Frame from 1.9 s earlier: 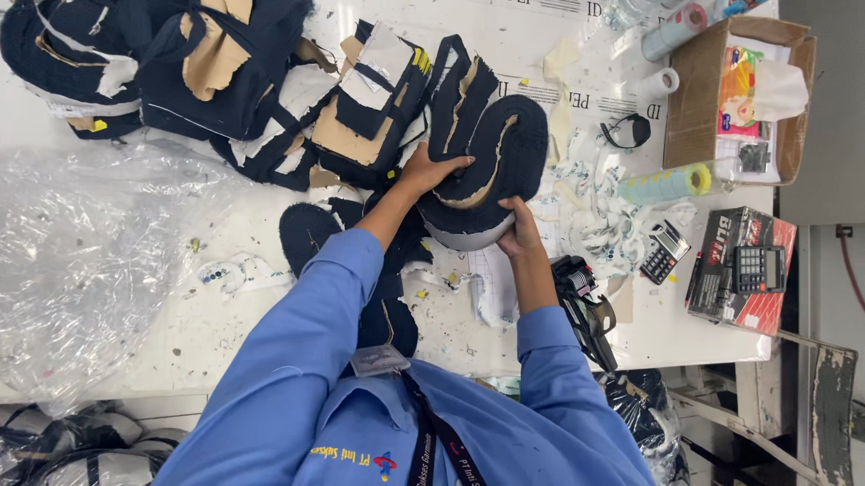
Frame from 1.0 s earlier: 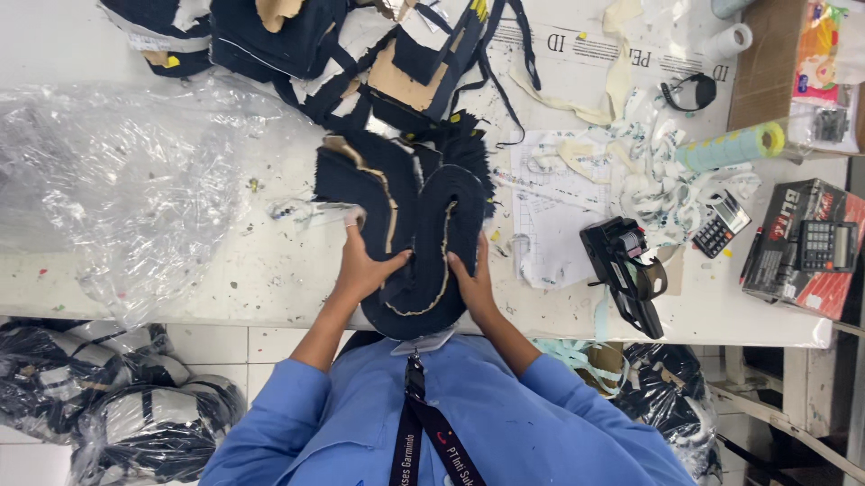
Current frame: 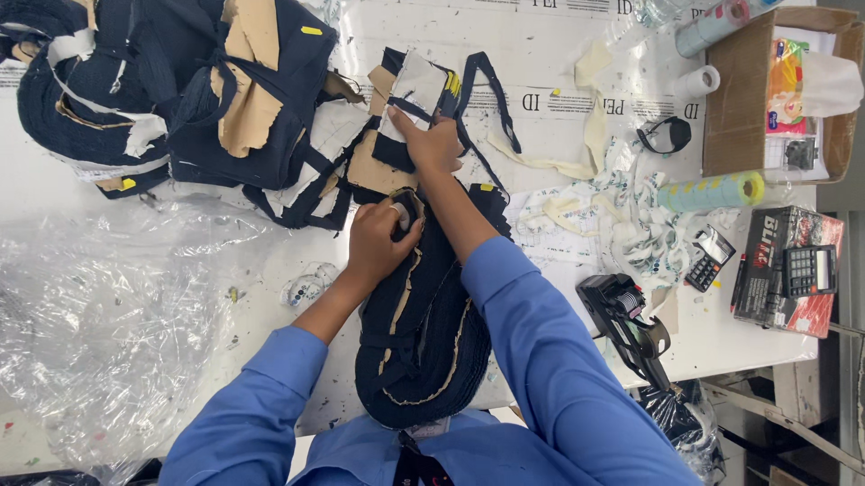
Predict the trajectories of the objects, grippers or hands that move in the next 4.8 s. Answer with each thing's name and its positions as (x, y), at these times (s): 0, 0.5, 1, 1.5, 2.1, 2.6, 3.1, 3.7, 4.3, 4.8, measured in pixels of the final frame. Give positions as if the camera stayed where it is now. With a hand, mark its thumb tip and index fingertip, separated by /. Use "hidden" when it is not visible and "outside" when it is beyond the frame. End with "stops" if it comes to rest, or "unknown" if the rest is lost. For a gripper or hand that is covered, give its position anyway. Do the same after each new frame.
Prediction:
S-folded navy fabric stack: (422, 313) (429, 318) (426, 338) (432, 358) (478, 358) stops
small white-topped bundle with long strap: (416, 97) (522, 118) (520, 147) stops
large rectangular paper-faced fabric bundle: (385, 155) (385, 155) (402, 124) (481, 140) (442, 324) (410, 346) (413, 344) (405, 367) (405, 367) (412, 350)
small navy bundle with brown paper: hidden hidden hidden hidden hidden hidden hidden (324, 169) (452, 282) (563, 266)
left hand: (422, 221)/(402, 229) (415, 236)/(385, 200) (389, 276)/(355, 238) (352, 252)/(370, 231) (302, 352)/(362, 316) (346, 233)/(335, 232) (321, 135)/(306, 105) (353, 218)/(327, 165) (462, 465)/(433, 383) (463, 422)/(460, 387)
right hand: (390, 111)/(438, 123) (494, 117)/(532, 130) (403, 128)/(415, 125) (560, 180)/(545, 196) (483, 319)/(465, 289) (444, 351)/(483, 309) (470, 325)/(495, 292) (520, 356)/(544, 332) (521, 446)/(496, 366) (599, 328)/(586, 320)

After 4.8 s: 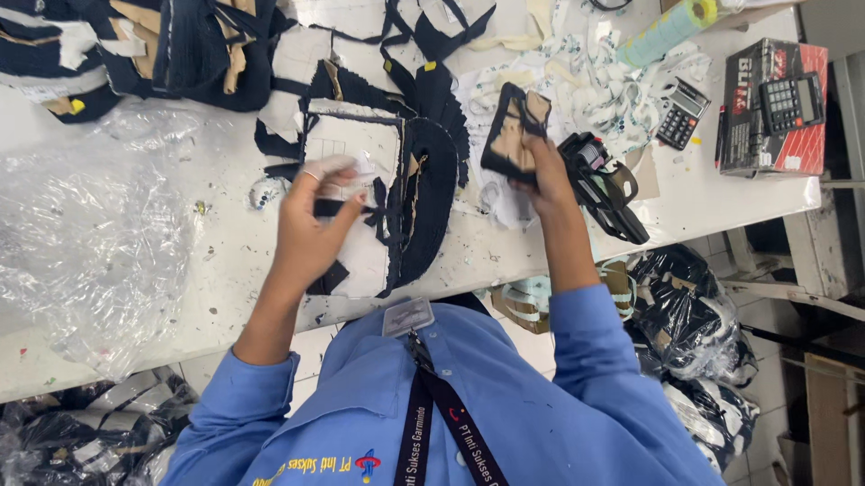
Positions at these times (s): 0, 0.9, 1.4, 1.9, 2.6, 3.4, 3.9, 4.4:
S-folded navy fabric stack: (416, 196) (261, 233) (158, 241) (150, 253) (163, 263) stops
large rectangular paper-faced fabric bundle: (351, 200) (186, 278) (54, 282) (27, 272) (139, 293) stops
small navy bundle with brown paper: (516, 132) (527, 91) (527, 91) (527, 91) (527, 91) (471, 186) (507, 177) (493, 169)
oblong white-topped fabric bundle: (291, 88) (291, 88) (291, 88) (305, 152) stops
fanned navy fabric stack: (435, 105) (358, 213) (224, 196) (241, 200) stops
white printed ribbon: hidden (366, 190) (366, 190) (366, 190) (382, 238) (312, 205) stops
left hand: (365, 197)/(354, 161) (134, 248)/(150, 228) (14, 272)/(36, 274) (67, 246)/(23, 284) (382, 236)/(388, 231) (485, 132)/(463, 151) (544, 175)/(529, 156) (535, 160)/(525, 151)
right hand: (525, 138)/(518, 142) (258, 275)/(255, 259) (219, 187)/(223, 188) (351, 135)/(364, 126) (680, 60)/(704, 51) (523, 132)/(517, 136) (591, 139)/(602, 112) (595, 142)/(598, 145)

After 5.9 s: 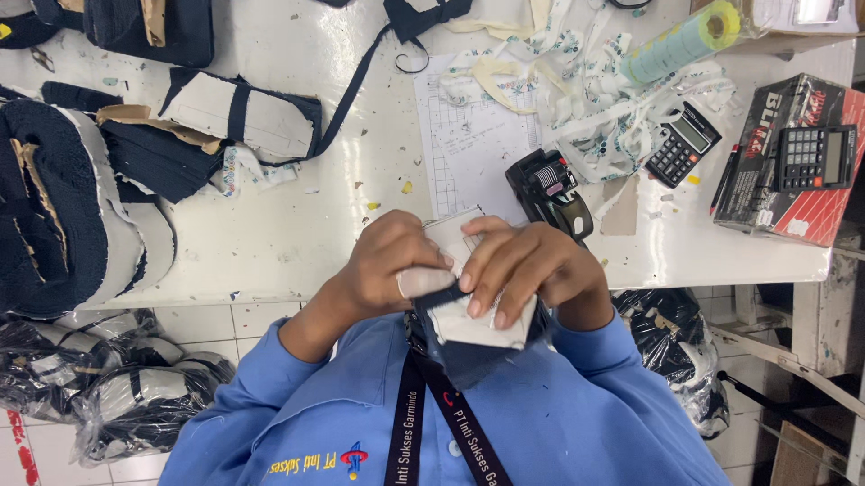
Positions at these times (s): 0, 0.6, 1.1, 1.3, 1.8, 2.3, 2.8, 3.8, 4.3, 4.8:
small navy bundle with brown paper: (473, 297) (416, 240) (410, 250) (410, 255) (416, 247) (418, 248) (388, 255) (388, 255) (388, 255) (405, 229)
black label gun: (550, 196) (550, 196) (550, 196) (550, 196) (550, 196) (550, 196) (557, 203) (461, 275) (451, 266) (521, 254)
navy fabric tie strip: hidden (433, 242) (426, 262) (423, 271) (423, 277) (423, 283) (423, 289) hidden hidden hidden
left hand: (448, 282)/(448, 266) (415, 231)/(394, 224) (406, 241)/(410, 221) (401, 241)/(407, 230) (432, 246)/(435, 221) (434, 249)/(435, 230) (435, 261)/(438, 218) (444, 315)/(441, 246) (414, 345)/(432, 227) (421, 268)/(425, 221)
right hand: (541, 301)/(496, 315) (432, 221)/(449, 203) (438, 234)/(440, 226) (429, 239)/(427, 236) (394, 302)/(395, 296) (407, 293)/(409, 284) (532, 237)/(596, 233) (506, 318)/(496, 314) (490, 327)/(509, 239) (513, 326)/(519, 280)

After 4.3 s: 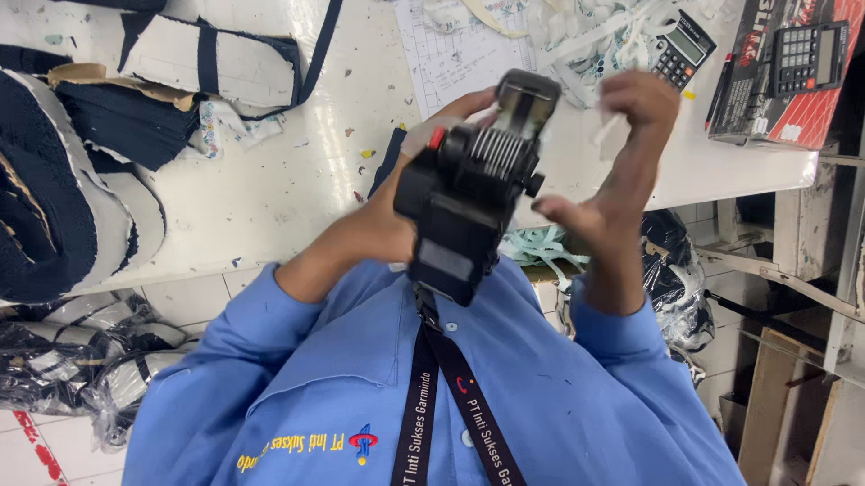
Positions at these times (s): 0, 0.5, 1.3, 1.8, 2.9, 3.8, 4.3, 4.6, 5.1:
small navy bundle with brown paper: (389, 159) (409, 163) (391, 169) (381, 160) (387, 161) (391, 158) stops
black label gun: (473, 186) (524, 180) (475, 195) (467, 196) (491, 166) (475, 196) (475, 191) (476, 199) (481, 192)
left hand: (466, 250)/(472, 123) (431, 203)/(431, 152) (393, 155)/(390, 156) (375, 149)/(380, 155) (404, 167)/(394, 170) (389, 151)/(386, 156) (391, 147)/(386, 155) (390, 147)/(383, 154) (388, 141)/(386, 143)
right hand: (548, 216)/(551, 130) (532, 248)/(533, 202) (481, 236)/(489, 213) (472, 228)/(470, 203) (489, 206)/(506, 199) (495, 233)/(495, 208) (480, 220)/(485, 211) (499, 234)/(497, 204) (499, 230)/(502, 211)

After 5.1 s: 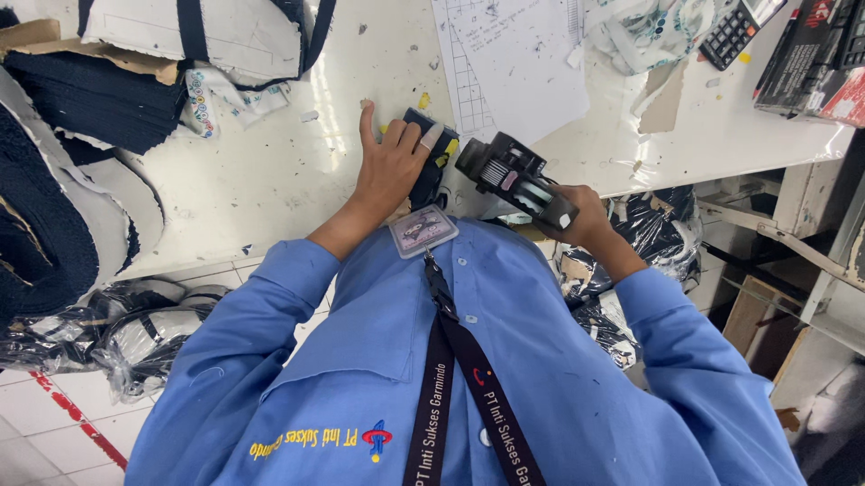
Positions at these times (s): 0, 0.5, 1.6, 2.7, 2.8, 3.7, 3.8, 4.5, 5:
black label gun: (514, 178) (502, 174) (518, 177) (515, 177) (507, 180) (512, 179) (515, 179) (517, 179) (551, 132)
left hand: (424, 136)/(422, 139) (430, 153)/(425, 160) (421, 139)/(425, 143) (424, 139)/(419, 148) (422, 140)/(424, 145) (415, 143)/(420, 146) (414, 148)/(424, 144) (421, 140)/(426, 144) (415, 149)/(423, 144)
right hand: (536, 226)/(539, 204) (520, 222)/(527, 204) (536, 225)/(542, 202) (535, 227)/(540, 200) (523, 220)/(531, 204) (537, 224)/(540, 202) (527, 220)/(529, 202) (528, 220)/(532, 208) (551, 184)/(567, 178)

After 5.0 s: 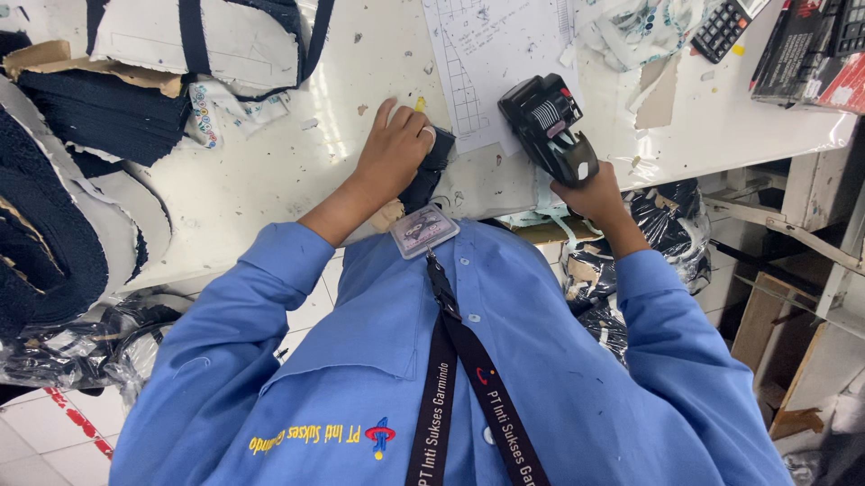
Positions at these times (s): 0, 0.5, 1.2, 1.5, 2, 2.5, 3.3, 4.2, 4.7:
small navy bundle with brown paper: (426, 165) (411, 177) (420, 173) (420, 172) (415, 169) (415, 169) (423, 157) stops
black label gun: (547, 128) (545, 119) (546, 124) (550, 135) (550, 135) (550, 135) (510, 182) (508, 174) (507, 170)
flat stack of navy fabric rectangles: hidden (427, 120) (369, 54) stops
brown paper scrap: hidden (398, 171) (417, 160) (403, 188) (216, 182) stops
navy fabric tie strip: hidden hidden (439, 197) (429, 188) (465, 195) stops
left hand: (413, 149)/(421, 143) (415, 119)/(424, 109) (419, 196)/(402, 166) (393, 194)/(394, 203) (291, 183)/(290, 161) (340, 160)/(296, 148) (427, 144)/(420, 150) (419, 134)/(418, 143) (415, 133)/(417, 140)
right hand: (550, 179)/(565, 173) (551, 174)/(564, 146) (533, 176)/(582, 129) (441, 203)/(459, 171) (506, 236)/(509, 230) (555, 192)/(597, 176) (527, 224)/(533, 204) (528, 217)/(528, 192) (527, 214)/(530, 191)

